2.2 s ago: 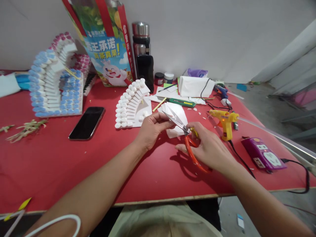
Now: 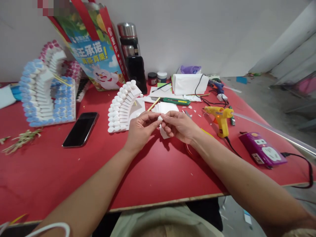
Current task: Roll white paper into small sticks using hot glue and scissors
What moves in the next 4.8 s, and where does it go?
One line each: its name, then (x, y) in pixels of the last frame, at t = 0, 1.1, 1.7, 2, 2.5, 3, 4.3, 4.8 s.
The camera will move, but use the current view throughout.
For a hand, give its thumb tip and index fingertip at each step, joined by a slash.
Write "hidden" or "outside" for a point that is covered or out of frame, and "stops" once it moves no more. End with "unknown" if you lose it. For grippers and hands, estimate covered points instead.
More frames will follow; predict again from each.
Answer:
right hand: (161, 114)/(167, 120) (160, 120)/(161, 117) (158, 123)/(161, 122) (161, 120)/(163, 119) (160, 120)/(163, 122) (160, 120)/(163, 122) (166, 107)/(164, 117) (160, 119)/(156, 116)

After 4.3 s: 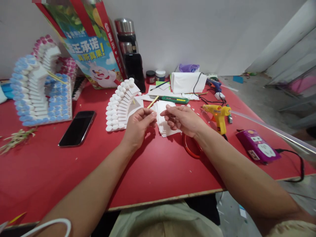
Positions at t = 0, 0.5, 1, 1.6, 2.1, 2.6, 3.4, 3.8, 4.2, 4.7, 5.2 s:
small white paper roll: (155, 115) (158, 118) (159, 119) (159, 118) (159, 116) (159, 115) (160, 116) (160, 118) (147, 110) (140, 117) hidden
left hand: (157, 114)/(154, 115) (160, 114)/(158, 120) (161, 116)/(160, 121) (157, 110)/(158, 121) (160, 118)/(159, 114) (163, 119)/(161, 115) (162, 120)/(162, 116) (163, 121)/(163, 119) (149, 113)/(148, 110) (138, 123)/(139, 124) (154, 121)/(155, 121)
right hand: (165, 105)/(163, 115) (160, 116)/(155, 114) (159, 120)/(155, 117) (157, 123)/(157, 118) (160, 121)/(157, 114) (162, 113)/(163, 117) (162, 112)/(165, 118) (158, 119)/(164, 123) (159, 111)/(164, 120) (167, 109)/(172, 114) (168, 132)/(170, 124)

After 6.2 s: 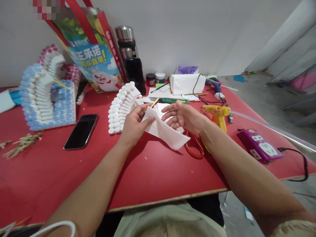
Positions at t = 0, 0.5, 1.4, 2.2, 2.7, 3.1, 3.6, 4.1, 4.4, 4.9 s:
white paper sheet: (165, 130) (179, 117) (180, 114) (177, 115) (178, 116) (177, 116) (179, 115) (179, 115) (177, 117) (174, 130)
left hand: (157, 117)/(153, 106) (156, 113)/(158, 107) (181, 191)/(178, 159) outside (193, 228)/(192, 207) outside (147, 129)/(148, 120) (149, 125)/(150, 124) (150, 125)/(151, 122) (148, 129)/(146, 128)
right hand: (171, 104)/(164, 113) (179, 104)/(179, 104) (180, 104)/(183, 103) (177, 107)/(179, 106) (177, 108)/(177, 107) (176, 108)/(176, 107) (178, 107)/(180, 106) (177, 107)/(179, 107) (175, 108)/(178, 108) (169, 116)/(163, 111)

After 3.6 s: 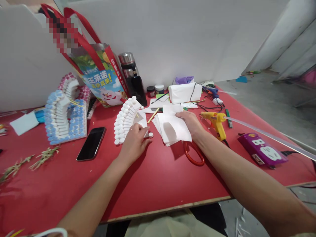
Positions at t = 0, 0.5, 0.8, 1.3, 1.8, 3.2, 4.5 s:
small white paper roll: (151, 134) (150, 133) (151, 133) (148, 136) (150, 138) (142, 132) (142, 134)
white paper sheet: (176, 125) (176, 125) (175, 127) (172, 139) (172, 154) (169, 139) (172, 133)
left hand: (150, 138)/(150, 129) (151, 135)/(151, 133) (151, 135)/(152, 132) (150, 139)/(148, 138) (156, 138)/(156, 138) (145, 134)/(141, 132) (144, 134)/(145, 133)
right hand: (176, 116)/(179, 116) (175, 117)/(177, 116) (174, 118)/(177, 117) (169, 126)/(162, 122) (155, 139)/(170, 138) (162, 128)/(163, 130) (166, 123)/(168, 124)

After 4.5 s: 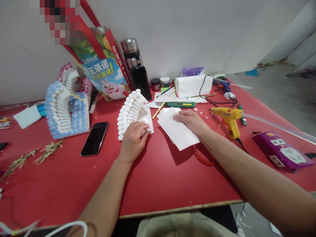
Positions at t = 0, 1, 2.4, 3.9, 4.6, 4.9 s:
small white paper roll: (147, 130) (146, 124) hidden (146, 123) stops
white paper sheet: (179, 130) (179, 129) (171, 140) (173, 145) (173, 149) (174, 151)
left hand: (149, 131)/(150, 129) (141, 130)/(143, 125) (157, 129)/(157, 130) (157, 132)/(160, 133) (159, 135)/(161, 138) (159, 137)/(161, 139)
right hand: (173, 119)/(174, 119) (173, 118)/(175, 119) (170, 117)/(174, 121) (169, 128)/(164, 132) (171, 127)/(171, 129) (171, 129)/(168, 130)

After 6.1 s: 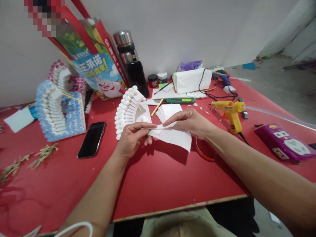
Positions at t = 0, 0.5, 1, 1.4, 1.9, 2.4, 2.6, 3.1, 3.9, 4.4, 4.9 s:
white paper sheet: (173, 136) (173, 129) (177, 145) (174, 138) (174, 142) (162, 134) (158, 132) (177, 147) (186, 146) (182, 142) (181, 142)
left hand: (151, 131)/(155, 127) (150, 128)/(151, 122) (159, 135)/(161, 129) (154, 130)/(156, 126) (153, 132)/(155, 130) (142, 127)/(143, 123) (131, 125)/(131, 121) (163, 136)/(163, 133) (161, 140)/(163, 144) (162, 133)/(164, 140) (163, 137)/(163, 146)
right hand: (169, 127)/(165, 124) (181, 109)/(173, 111) (163, 137)/(160, 134) (167, 131)/(160, 128) (170, 113)/(162, 123) (168, 140)/(177, 143) (178, 137)/(179, 141) (157, 143)/(157, 149) (163, 138)/(167, 142) (164, 133)/(170, 140) (164, 138)/(174, 142)

